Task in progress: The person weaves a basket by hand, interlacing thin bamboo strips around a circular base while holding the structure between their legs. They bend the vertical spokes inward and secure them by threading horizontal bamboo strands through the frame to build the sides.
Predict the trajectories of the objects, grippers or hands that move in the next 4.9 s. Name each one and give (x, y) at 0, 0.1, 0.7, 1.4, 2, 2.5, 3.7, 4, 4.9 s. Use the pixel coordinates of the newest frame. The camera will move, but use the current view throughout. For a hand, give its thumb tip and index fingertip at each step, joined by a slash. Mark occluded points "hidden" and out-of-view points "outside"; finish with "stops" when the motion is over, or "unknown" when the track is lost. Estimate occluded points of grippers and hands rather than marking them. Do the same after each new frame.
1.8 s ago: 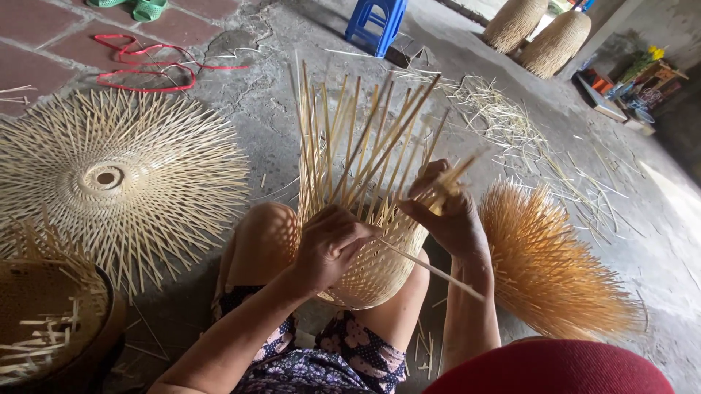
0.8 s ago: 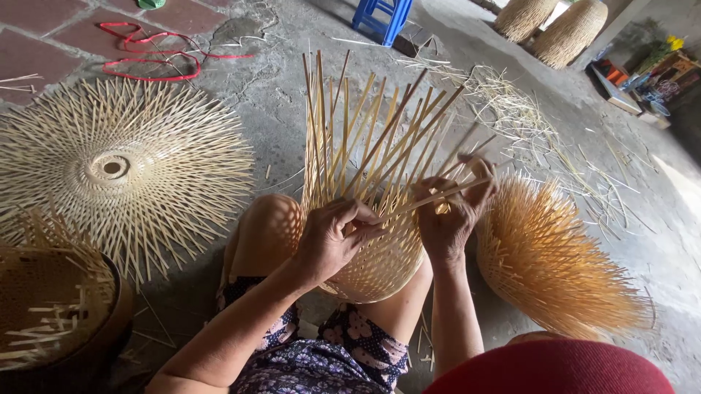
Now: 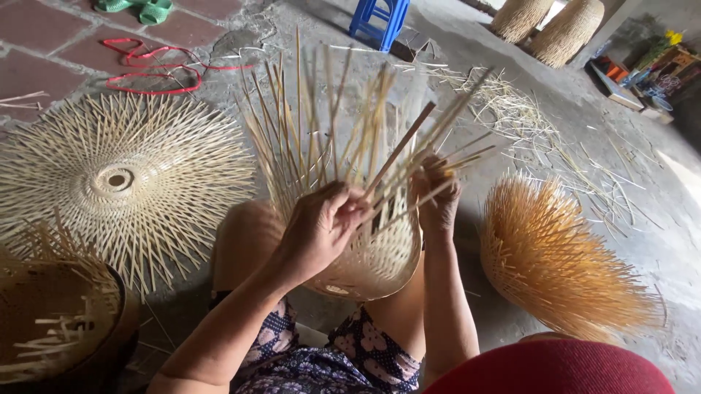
partly woven bamboo basket with long spokes: (353, 219) (354, 218) (357, 219) (362, 223) (362, 221) (357, 223) (361, 219) (370, 218) (360, 219)
left hand: (366, 216)/(363, 203) (356, 216)/(353, 199) (364, 234)/(361, 205) (371, 243)/(364, 230) (371, 239)/(366, 232) (372, 239)/(365, 224) (370, 236)/(367, 224) (380, 226)/(374, 221) (382, 230)/(374, 227)
right hand: (416, 173)/(420, 169) (410, 173)/(411, 174) (402, 172)/(400, 170) (393, 193)/(401, 180) (380, 216)/(391, 188) (413, 219)/(417, 199) (401, 191)/(411, 166) (405, 186)/(414, 184) (388, 206)/(396, 183)

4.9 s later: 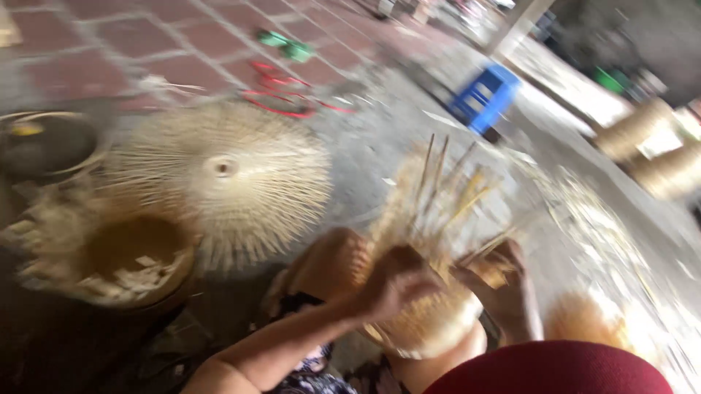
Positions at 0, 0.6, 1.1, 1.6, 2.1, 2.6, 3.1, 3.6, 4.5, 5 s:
left hand: (444, 292)/(437, 286) (430, 286)/(430, 277) (444, 286)/(445, 272) (438, 283)/(441, 263) (438, 292)/(441, 290) (445, 288)/(450, 289) (441, 291)/(432, 278) (439, 293)/(448, 280) (414, 255)/(422, 228) (417, 270)/(415, 255)
right hand: (455, 272)/(469, 254) (488, 263)/(494, 259) (510, 274)/(512, 239) (475, 259)/(501, 229) (457, 270)/(473, 254) (438, 271)/(449, 257) (472, 266)/(479, 254) (486, 260)/(485, 257) (495, 257)/(494, 257) (495, 256)/(488, 259)

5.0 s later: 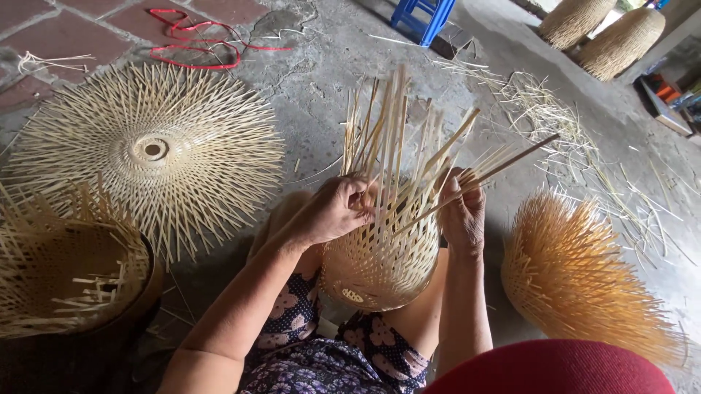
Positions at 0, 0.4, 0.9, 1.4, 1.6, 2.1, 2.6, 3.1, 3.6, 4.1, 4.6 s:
left hand: (379, 213)/(373, 198) (371, 212)/(373, 213) (393, 236)/(399, 203) (390, 233)/(397, 214) (396, 236)/(403, 230) (396, 235)/(398, 232) (397, 235)/(393, 222) (418, 231)/(418, 226) (401, 241)/(413, 237) (372, 234)/(383, 237) (400, 232)/(395, 220)
right hand: (454, 181)/(448, 186) (456, 179)/(450, 173) (446, 185)/(440, 182) (440, 194)/(449, 179) (426, 205)/(436, 182) (402, 209)/(417, 194) (437, 212)/(445, 198) (468, 180)/(469, 183) (446, 203)/(453, 195) (410, 216)/(421, 198) (465, 211)/(441, 176)

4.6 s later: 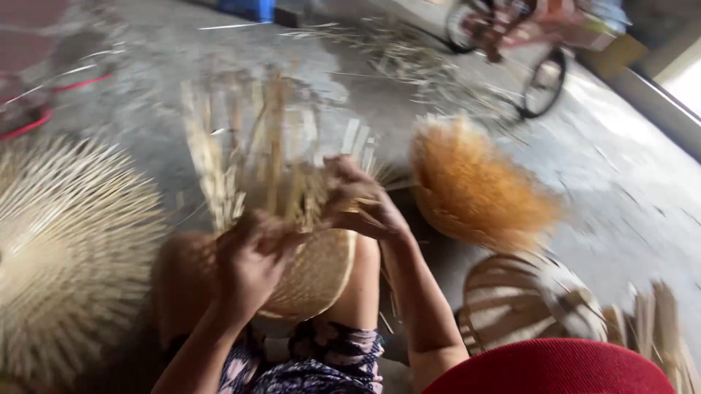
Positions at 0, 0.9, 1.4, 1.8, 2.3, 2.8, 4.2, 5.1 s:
left hand: (302, 235)/(288, 227) (301, 229)/(298, 216) (294, 232)/(291, 220) (299, 236)/(300, 237) (300, 232)/(306, 229) (304, 226)/(296, 229) (285, 227)/(275, 213) (302, 224)/(298, 218)
right hand: (347, 190)/(316, 161) (332, 167)/(330, 168) (320, 181)/(322, 164) (312, 197)/(319, 174) (311, 199)/(319, 176) (316, 215)/(318, 196) (316, 174)/(324, 176) (361, 163)/(358, 151)

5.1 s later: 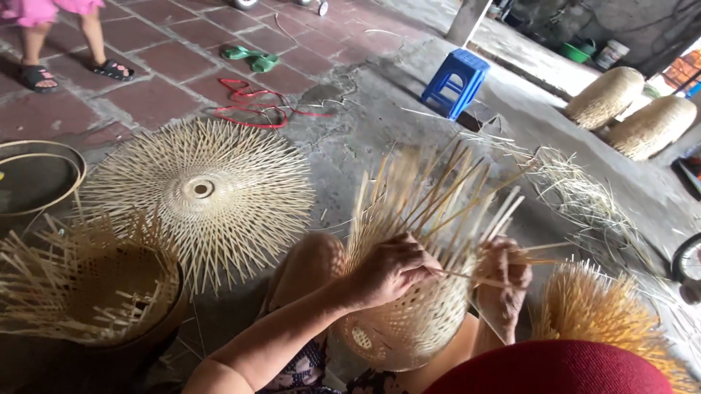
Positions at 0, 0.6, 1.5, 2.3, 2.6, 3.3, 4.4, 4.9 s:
left hand: (433, 276)/(434, 269) (420, 279)/(438, 281) (431, 285)/(438, 284) (427, 277)/(424, 267) (429, 282)/(429, 266) (425, 277)/(428, 279) (436, 288)/(439, 287) (431, 284)/(422, 272)
right hand: (505, 259)/(507, 248) (468, 247)/(471, 219) (437, 264)/(449, 253) (457, 244)/(466, 234) (462, 237)/(459, 240) (448, 248)/(459, 236) (428, 261)/(441, 251) (458, 256)/(471, 245)

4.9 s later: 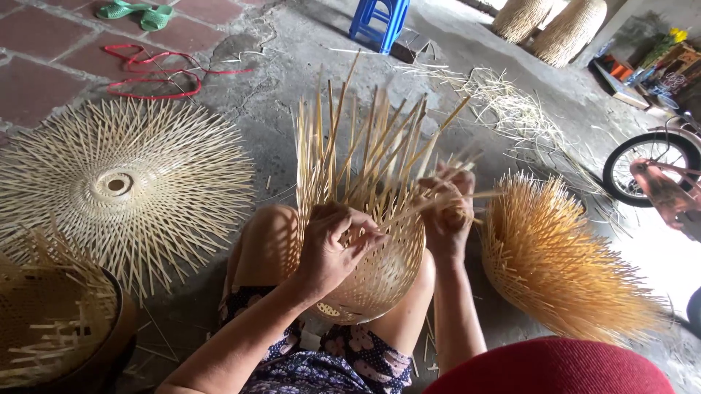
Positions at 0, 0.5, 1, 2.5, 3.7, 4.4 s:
left hand: (385, 240)/(373, 231) (360, 214)/(360, 200) (372, 220)/(368, 199) (377, 246)/(373, 235) (377, 237)/(372, 208) (372, 236)/(369, 220)
right hand: (409, 204)/(420, 190) (416, 189)/(415, 189) (433, 184)/(433, 180) (406, 201)/(420, 169) (386, 233)/(396, 225) (406, 204)/(409, 196)

